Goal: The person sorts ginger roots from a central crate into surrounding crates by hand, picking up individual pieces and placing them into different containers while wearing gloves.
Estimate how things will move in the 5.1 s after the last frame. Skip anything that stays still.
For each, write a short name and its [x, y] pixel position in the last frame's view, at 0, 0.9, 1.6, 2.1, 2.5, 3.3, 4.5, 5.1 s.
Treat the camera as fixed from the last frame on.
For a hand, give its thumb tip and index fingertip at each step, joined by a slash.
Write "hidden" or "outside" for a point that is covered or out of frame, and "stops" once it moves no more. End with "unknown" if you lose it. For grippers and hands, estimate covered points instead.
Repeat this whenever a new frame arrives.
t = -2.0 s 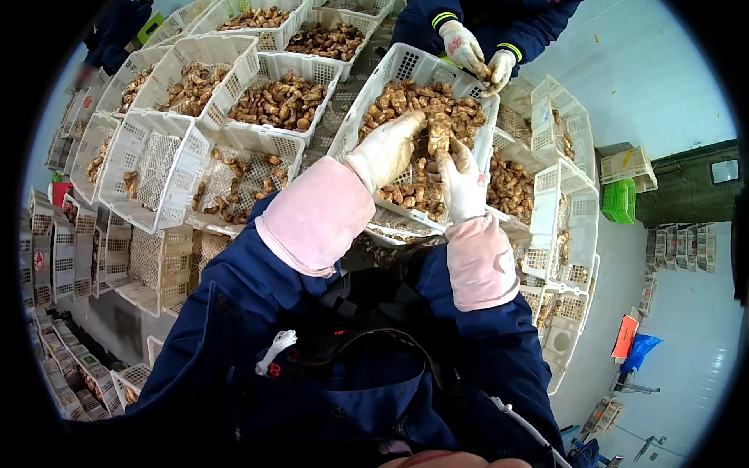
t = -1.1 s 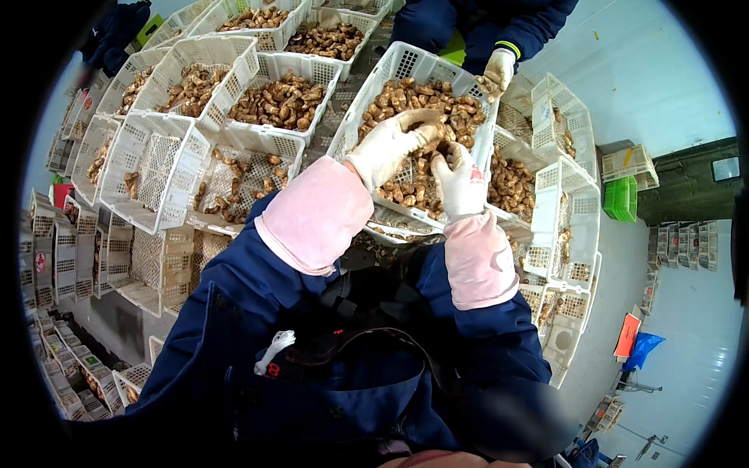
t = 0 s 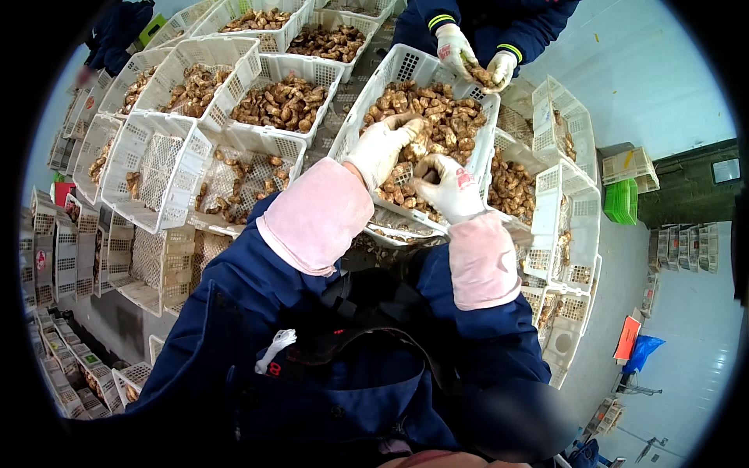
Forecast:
thick tan ginger root: [415, 144] [413, 126] [543, 269] hidden hidden hidden hidden hidden
small brown ginger root: hidden hidden hidden hidden hidden [430, 148] [538, 222] hidden
left hand: [419, 126]/[421, 123] [409, 107]/[421, 102] [413, 119]/[422, 118] [407, 118]/[413, 116] [400, 99]/[408, 93] [401, 100]/[405, 96] [439, 134]/[442, 110] [404, 111]/[411, 102]
right hand: [413, 184]/[416, 176] [425, 176]/[430, 158] [543, 270]/[543, 267] [552, 287]/[556, 280] [430, 189]/[423, 185] [425, 156]/[430, 148] [536, 227]/[542, 212] [498, 214]/[499, 196]

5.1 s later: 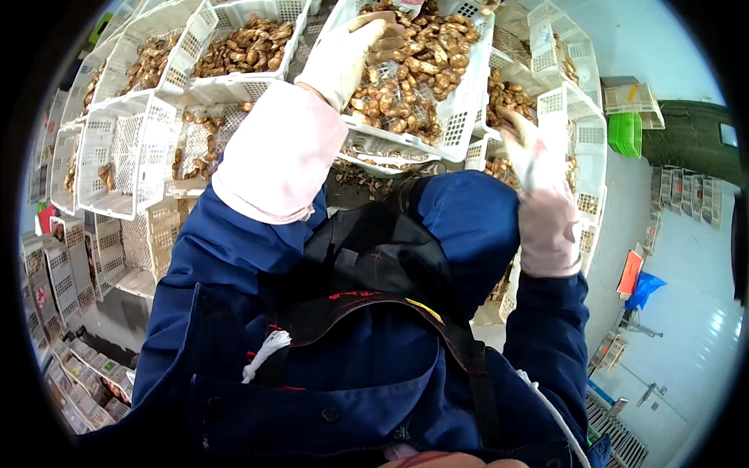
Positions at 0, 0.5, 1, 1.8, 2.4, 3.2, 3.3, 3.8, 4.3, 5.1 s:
small brown ginger root: hidden hidden [412, 113] [537, 188] hidden hidden hidden hidden hidden hidden
knobby brown ginger root: hidden hidden hidden hidden hidden [433, 51] [425, 51] [436, 44] [438, 44] [430, 19]
left hand: [382, 26]/[390, 16] [376, 6]/[388, 3] [375, 19]/[388, 15] [360, 16]/[371, 9] [379, 15]/[390, 11] [423, 47]/[411, 39] [432, 62]/[419, 55] [428, 38]/[445, 66] [424, 38]/[442, 65] [402, 39]/[414, 42]
right hand: [502, 138]/[503, 118] [395, 113]/[407, 106] [411, 119]/[419, 107] [540, 195]/[544, 185] [440, 128]/[428, 105] [456, 49]/[450, 42] [449, 46]/[441, 40] [451, 48]/[449, 60] [441, 52]/[450, 62] [412, 57]/[422, 27]

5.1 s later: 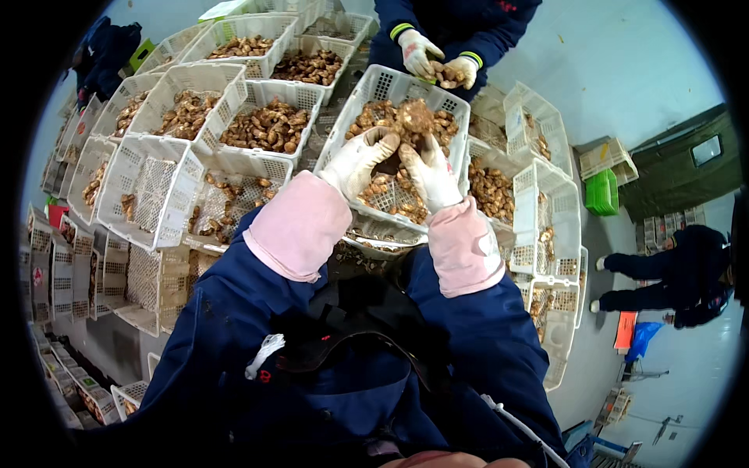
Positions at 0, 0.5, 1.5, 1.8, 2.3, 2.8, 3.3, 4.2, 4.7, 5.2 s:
knobby brown ginger root: [414, 118] [250, 131] hidden hidden hidden hidden hidden hidden hidden hidden
stubby tan ginger root: hidden hidden hidden hidden hidden hidden hidden [429, 159] [439, 147] [440, 143]
round-tipped tan ginger root: hidden hidden hidden hidden hidden hidden hidden [422, 144] [425, 140] [403, 125]
left hand: [393, 135]/[403, 137] [252, 140]/[256, 149] [367, 111]/[376, 113] [373, 114]/[383, 117] [375, 114]/[386, 117] [374, 113]/[386, 118] [376, 114]/[388, 118] [419, 142]/[416, 138] [420, 138]/[428, 140] [407, 126]/[411, 133]
right hand: [401, 149]/[410, 125] [402, 171]/[404, 155] [430, 228]/[431, 212] [435, 239]/[436, 223] [446, 244]/[448, 230] [419, 214]/[420, 201] [405, 217]/[408, 206] [413, 170]/[426, 153] [429, 164]/[439, 155] [445, 148]/[434, 139]

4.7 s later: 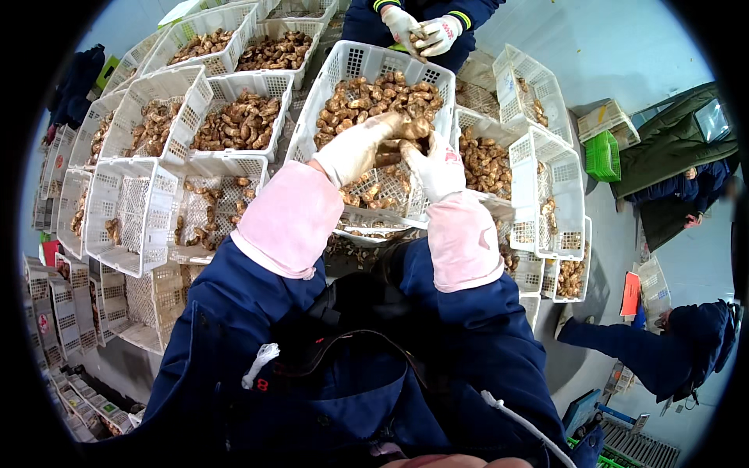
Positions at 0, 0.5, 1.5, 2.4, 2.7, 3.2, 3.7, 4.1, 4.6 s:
stubby tan ginger root: [418, 128] [418, 124] [417, 126] [423, 119] [438, 121] [523, 294] [510, 327] hidden hidden
round-tipped tan ginger root: [400, 122] [372, 107] [383, 115] [397, 117] [416, 119] [509, 300] [500, 329] hidden hidden
left hand: [394, 120]/[404, 120] [377, 108]/[383, 115] [387, 117]/[393, 119] [385, 116]/[402, 154] [400, 121]/[404, 163] [391, 119]/[401, 138] [377, 119]/[382, 127] [356, 107]/[369, 109] [343, 92]/[359, 96]
right hand: [408, 149]/[419, 136] [424, 130]/[410, 119] [398, 133]/[398, 122] [416, 123]/[407, 122] [422, 126]/[421, 113] [518, 298]/[522, 288] [514, 323]/[518, 324] [466, 192]/[468, 176] [387, 195]/[378, 186]

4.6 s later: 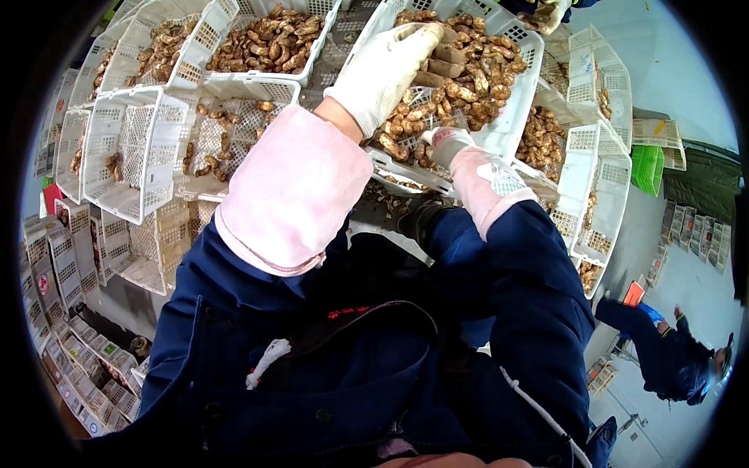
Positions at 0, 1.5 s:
left hand: [440, 32]/[456, 42] [507, 96]/[499, 56]
right hand: [440, 151]/[430, 137] [516, 100]/[513, 81]

